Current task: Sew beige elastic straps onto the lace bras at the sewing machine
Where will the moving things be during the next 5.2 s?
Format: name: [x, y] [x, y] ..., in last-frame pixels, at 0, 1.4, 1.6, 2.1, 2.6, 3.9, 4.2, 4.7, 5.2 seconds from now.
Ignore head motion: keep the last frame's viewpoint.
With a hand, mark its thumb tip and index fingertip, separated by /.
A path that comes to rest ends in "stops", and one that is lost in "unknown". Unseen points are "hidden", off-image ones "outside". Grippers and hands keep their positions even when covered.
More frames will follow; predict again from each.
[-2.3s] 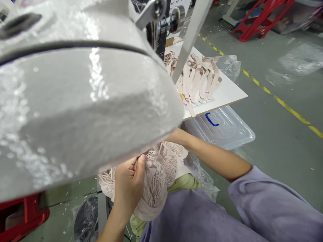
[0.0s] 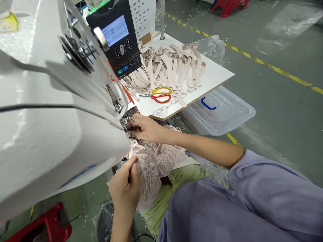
beige lace bra: [150, 171] [153, 161] [154, 159] [148, 167] [148, 167] [184, 173] [177, 172] [168, 191] [168, 194]
beige elastic strap: hidden hidden hidden [153, 148] [154, 148] [193, 133] [212, 124] [160, 183] [161, 186]
left hand: [133, 165]/[135, 158] [150, 162]/[139, 148] [148, 163]/[139, 149] [124, 159]/[128, 169] [127, 158]/[129, 165] [157, 194]/[155, 196] [130, 183]/[126, 180] [152, 191]/[152, 180] [157, 191]/[160, 193]
right hand: [129, 133]/[130, 133] [130, 131]/[128, 131] [131, 131]/[129, 131] [128, 132]/[127, 132] [130, 131]/[130, 131] [196, 115]/[204, 116] [242, 89]/[247, 94] [164, 186]/[165, 181] [164, 193]/[161, 184]

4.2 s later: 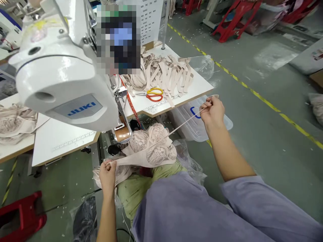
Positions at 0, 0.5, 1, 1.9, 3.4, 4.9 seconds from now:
beige lace bra: [154, 153] [143, 161] [143, 162] [136, 160] [141, 156] [139, 144]
beige elastic strap: [188, 121] [138, 155] [138, 157] [131, 158] [136, 148] [122, 131]
left hand: [115, 161]/[112, 160] [131, 159]/[133, 154] [135, 160]/[137, 163] [128, 162]/[131, 161] [130, 156]/[132, 155] [115, 145]/[121, 135]
right hand: [209, 96]/[212, 99] [141, 156]/[142, 154] [139, 160]/[138, 156] [136, 167]/[135, 169] [136, 149]/[137, 153] [124, 131]/[127, 135]

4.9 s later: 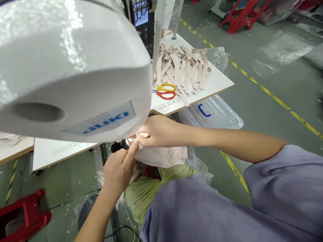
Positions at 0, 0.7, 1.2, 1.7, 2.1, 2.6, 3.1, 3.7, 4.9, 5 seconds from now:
beige lace bra: [161, 155] [156, 153] [158, 145] [160, 143] [162, 144] [155, 150] [139, 199] [146, 185] [160, 177] [165, 174]
left hand: [130, 154]/[137, 143] [129, 151]/[136, 140] [133, 146]/[133, 137] [133, 145]/[134, 138] [134, 146]/[135, 138] [129, 150]/[128, 150] [109, 183]/[118, 183] [128, 168]/[132, 167] [140, 157]/[144, 162] [142, 156]/[143, 165]
right hand: [142, 139]/[146, 143] [147, 141]/[141, 130] [142, 128]/[131, 125] [141, 127]/[131, 122] [144, 126]/[135, 122] [149, 134]/[146, 130] [121, 191]/[116, 178] [139, 175]/[138, 172] [145, 162]/[142, 162] [150, 156]/[146, 155]

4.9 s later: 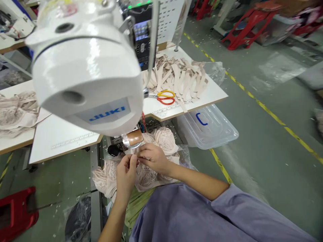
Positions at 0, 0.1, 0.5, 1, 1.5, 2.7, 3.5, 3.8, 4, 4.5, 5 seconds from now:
beige lace bra: [150, 175] [155, 173] [160, 172] [148, 176] [144, 178] [157, 170] [155, 152] [154, 146] [153, 145] stops
red and yellow scissors: [164, 97] [164, 97] [160, 99] [158, 163] [159, 167] hidden [165, 95] stops
left hand: [134, 155]/[136, 161] [135, 154]/[136, 164] [135, 156]/[137, 164] [130, 160]/[135, 159] [127, 158]/[129, 167] [125, 158]/[128, 154] [136, 148]/[138, 150] [132, 145]/[131, 138] [130, 143]/[130, 137] stops
right hand: [137, 160]/[135, 160] [142, 155]/[139, 154] [164, 98]/[162, 95] [159, 171]/[154, 160] [160, 173]/[155, 161] unknown

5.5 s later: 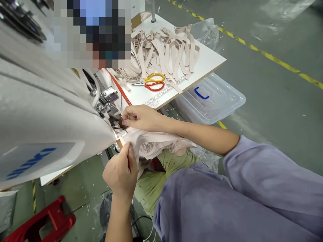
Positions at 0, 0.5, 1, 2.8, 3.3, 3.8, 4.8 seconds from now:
beige lace bra: [154, 145] [156, 144] [163, 174] [170, 194] [184, 174] [166, 179] [150, 204]
left hand: [129, 150]/[128, 144] [128, 154]/[129, 147] [141, 190]/[132, 172] unknown
right hand: [124, 123]/[126, 123] [129, 121]/[130, 122] [149, 170]/[149, 166] [189, 165]/[193, 165] [189, 76]/[190, 77] unknown

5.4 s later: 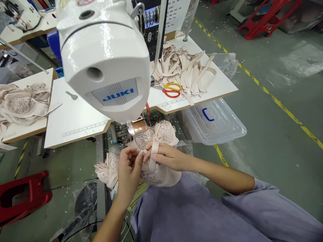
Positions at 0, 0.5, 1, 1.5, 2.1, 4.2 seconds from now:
beige lace bra: [159, 172] [165, 164] [151, 151] [148, 147] [159, 159] [150, 141]
beige elastic strap: [154, 153] [157, 147] [152, 120] [151, 127] [149, 136] hidden
left hand: [141, 154]/[136, 150] [150, 154]/[152, 157] [136, 139]/[140, 134] [136, 138]/[140, 132] [148, 150]/[147, 144] [138, 125]/[141, 122]
right hand: [151, 155]/[145, 164] [154, 147]/[147, 155] [149, 116]/[149, 120] [148, 111]/[148, 114] [151, 144]/[149, 147] unknown

